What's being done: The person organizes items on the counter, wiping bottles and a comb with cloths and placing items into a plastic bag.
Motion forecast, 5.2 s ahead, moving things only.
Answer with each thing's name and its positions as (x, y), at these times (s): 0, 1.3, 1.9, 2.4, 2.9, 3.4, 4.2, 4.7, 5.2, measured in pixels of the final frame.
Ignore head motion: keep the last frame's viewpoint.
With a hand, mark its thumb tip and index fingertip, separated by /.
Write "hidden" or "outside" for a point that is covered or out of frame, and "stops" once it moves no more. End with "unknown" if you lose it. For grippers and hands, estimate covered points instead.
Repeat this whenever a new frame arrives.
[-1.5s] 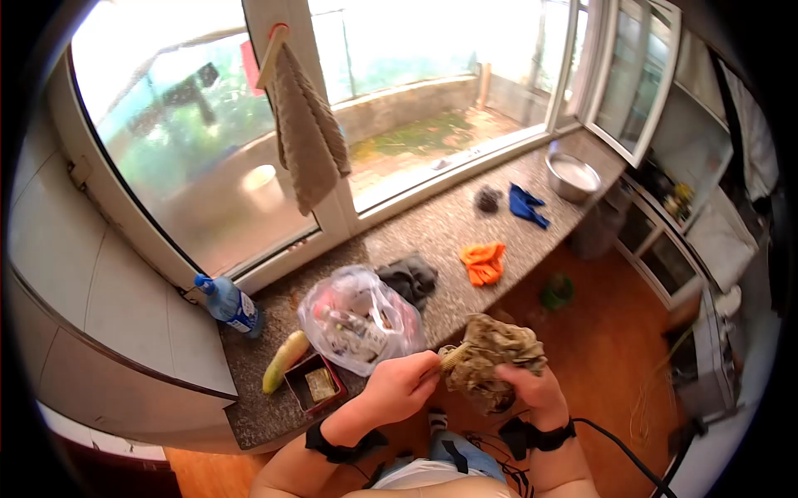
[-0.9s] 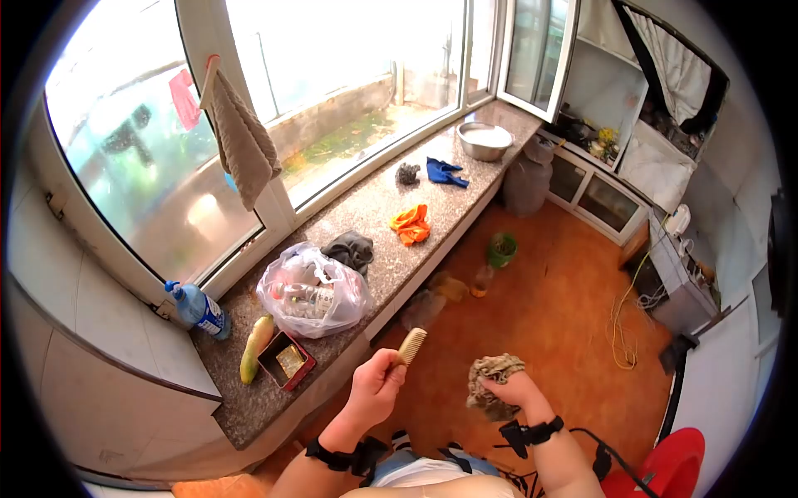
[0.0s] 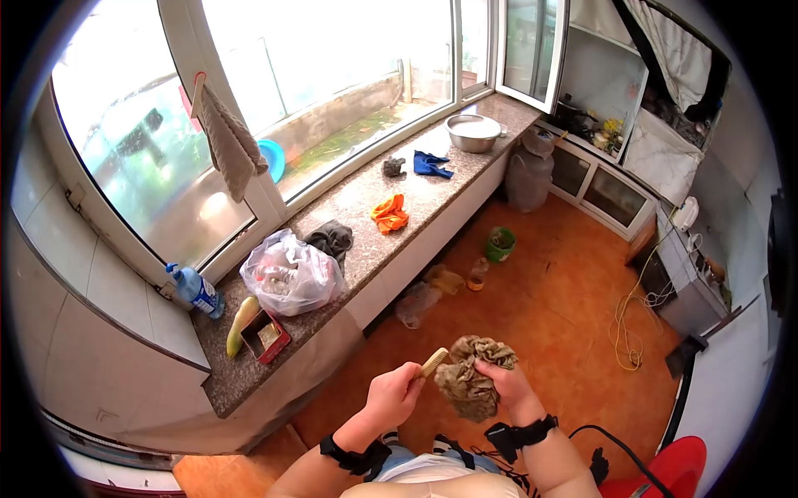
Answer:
olive-brown patterned cloth: (473, 376) (431, 368) (443, 364) (462, 365) (411, 382) (397, 387) (383, 398) (400, 381) (397, 344)
cream-colored comb: (431, 364) hidden (402, 382) (387, 352) (410, 347) (365, 371) (309, 358) (286, 257) (294, 266)
left hand: (423, 376)/(421, 371) (387, 387)/(383, 384) (385, 388)/(375, 390) (359, 375)/(352, 382) (387, 380)/(391, 369) (344, 346)/(347, 357) (260, 330)/(268, 336) (256, 243)/(261, 249) (173, 276)/(164, 279)
right hand: (470, 362)/(464, 351) (411, 379)/(402, 368) (415, 371)/(412, 369) (450, 356)/(442, 348) (391, 366)/(388, 357) (371, 401)/(368, 388) (362, 402)/(356, 389) (374, 388)/(377, 376) (404, 381)/(407, 372)

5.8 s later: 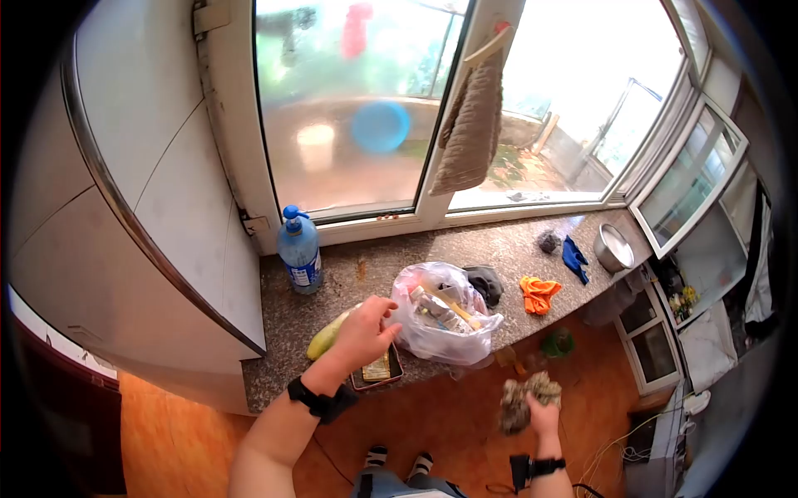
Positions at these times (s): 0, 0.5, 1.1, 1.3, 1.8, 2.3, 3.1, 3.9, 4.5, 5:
olive-brown patterned cloth: (526, 400) (523, 306) (503, 320) stops
cream-colored comb: (454, 308) (454, 308) (454, 308) (463, 300) (527, 291) (543, 376) (602, 438) (623, 412) (583, 453) (617, 410)
orange cloth: (539, 295) (539, 295) (536, 294) (528, 300) (556, 295) (561, 367) (619, 416) (578, 442) (587, 454) (579, 428)
left hand: (398, 324)/(393, 304) (454, 313)/(447, 300) (433, 283)/(434, 281) (438, 280)/(438, 277) (512, 292)/(510, 289) (535, 371)/(530, 374) (602, 441)/(600, 442) (604, 441)/(599, 437) (572, 449)/(567, 451) (590, 434)/(585, 434)
right hand: (528, 391)/(533, 387) (519, 297)/(520, 298) (554, 290)/(557, 275) (540, 303)/(544, 291) (581, 302)/(591, 286) (587, 360)/(590, 351) (638, 412)/(636, 406) (607, 442)/(605, 436) (604, 456)/(601, 452) (602, 420)/(599, 415)

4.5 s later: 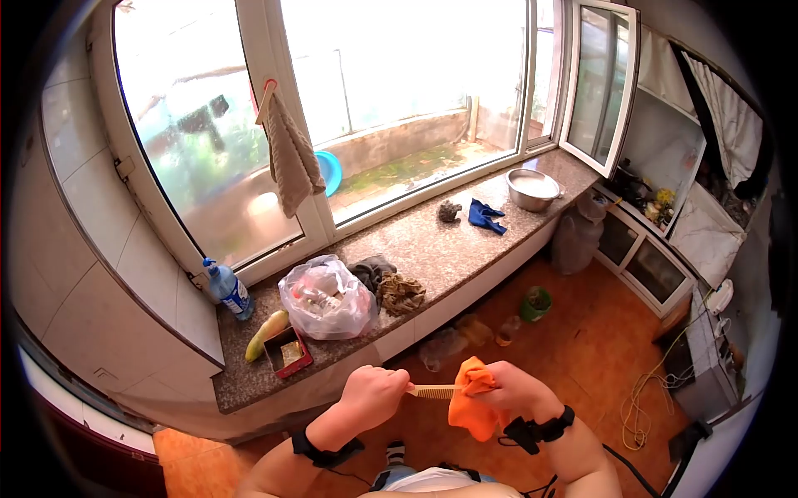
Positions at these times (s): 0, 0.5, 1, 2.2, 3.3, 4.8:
cream-colored comb: (434, 391) (474, 337) (433, 343) (401, 369) (331, 291) (324, 281)
orange cloth: (475, 397) (451, 368) (496, 340) (415, 401) (429, 389) (449, 242)
left hand: (409, 385)/(400, 387) (436, 368)/(430, 369) (406, 365)/(401, 371) (399, 376)/(396, 373) (313, 276)/(316, 285) (212, 272)/(209, 256)
right hand: (472, 394)/(466, 389) (449, 351)/(447, 346) (509, 312)/(505, 312) (393, 407)/(392, 400) (417, 369)/(419, 365) (394, 301)/(387, 272)

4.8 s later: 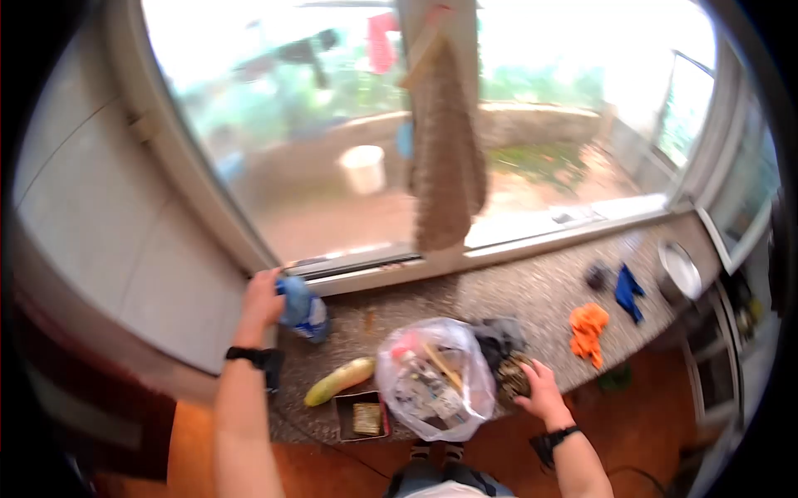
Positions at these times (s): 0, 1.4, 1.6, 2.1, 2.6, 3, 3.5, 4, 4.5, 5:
olive-brown patterned cloth: (514, 377) (586, 354) (612, 349) (569, 321) (590, 344) (545, 321) (567, 370) (568, 323) (575, 351) (556, 341)
blue pump bottle: (301, 308) (603, 385) (590, 358) (567, 355) (562, 348) (555, 355) (560, 352) (542, 358) (546, 343) (546, 348)
left hand: (278, 291)/(276, 265) (638, 364)/(626, 366) (617, 348)/(610, 344) (590, 345)/(578, 315) (585, 349)/(577, 318) (582, 349)/(559, 322) (588, 347)/(575, 321) (568, 345)/(559, 323) stops
right hand: (516, 399)/(523, 362) (593, 356)/(591, 345) (622, 347)/(621, 330) (583, 325)/(572, 312) (595, 351)/(596, 335) (559, 323)/(548, 324) (563, 381)/(573, 358) (582, 328)/(577, 317) (577, 358)/(587, 339) (559, 348)/(560, 335)

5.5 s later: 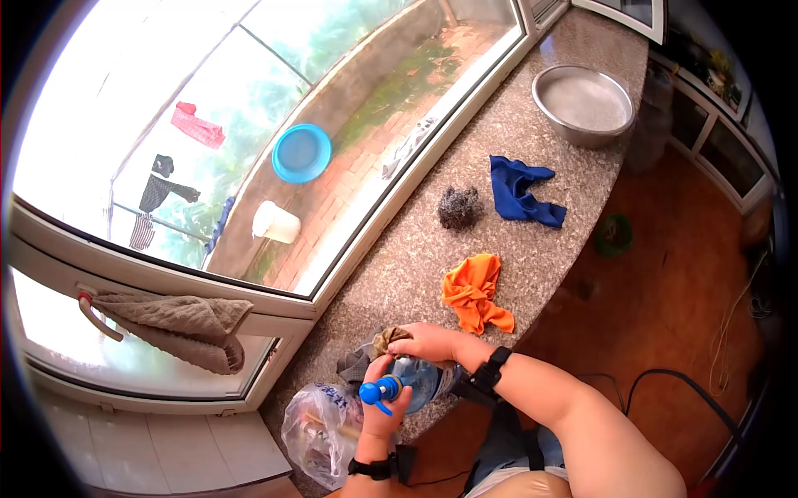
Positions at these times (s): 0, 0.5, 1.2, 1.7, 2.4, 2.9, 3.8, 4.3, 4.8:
olive-brown patterned cloth: (389, 340) (427, 383) (354, 360) (366, 360) (424, 376) (434, 362) (394, 375) (368, 348) (385, 375)
blue pump bottle: (413, 381) (381, 387) (388, 389) (389, 393) (388, 381) (393, 380) (377, 386) (384, 389) (383, 398)
left hand: (408, 386)/(388, 354) (388, 392)/(360, 379) (363, 376)/(365, 371) (368, 382)/(369, 376) (366, 378)/(371, 372) (365, 381)/(370, 374) (369, 376)/(349, 364) (369, 374)/(340, 353) (370, 378)/(347, 360)
right hand: (392, 349)/(393, 340) (423, 405)/(422, 372) (365, 363)/(353, 354) (376, 370)/(362, 356) (422, 396)/(432, 362) (429, 382)/(441, 351) (407, 402)/(387, 376) (369, 358)/(367, 353) (396, 391)/(374, 373)

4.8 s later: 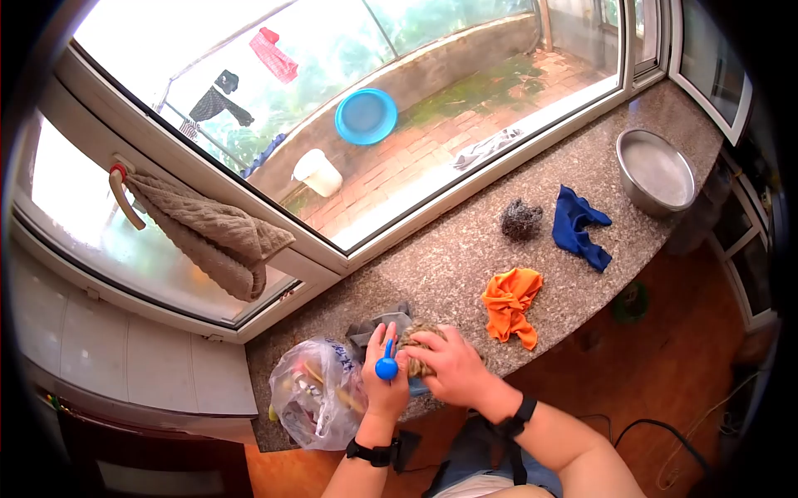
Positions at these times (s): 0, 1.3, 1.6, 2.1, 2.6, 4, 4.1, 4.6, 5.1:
olive-brown patterned cloth: (420, 350) (460, 362) (455, 371) (424, 349) hidden (422, 375) (424, 377) (409, 418) (366, 383)
blue pump bottle: (408, 372) (423, 363) (418, 371) (403, 374) (404, 371) (400, 381) (403, 378) (375, 399) (401, 385)
left hand: (404, 349)/(384, 324) (397, 346)/(395, 330) (410, 355)/(390, 336) (427, 365)/(359, 329) (424, 359)/(364, 322) (410, 363)/(397, 349) (414, 361)/(401, 346) (392, 425)/(402, 404) (367, 389)/(354, 368)
right hand: (426, 368)/(411, 344) (453, 367)/(461, 353) (454, 370)/(453, 358) (394, 341)/(386, 341) (420, 335)/(419, 340) (415, 366)/(409, 352) (421, 368)/(418, 358) (408, 430)/(390, 411) (392, 361)/(372, 347)

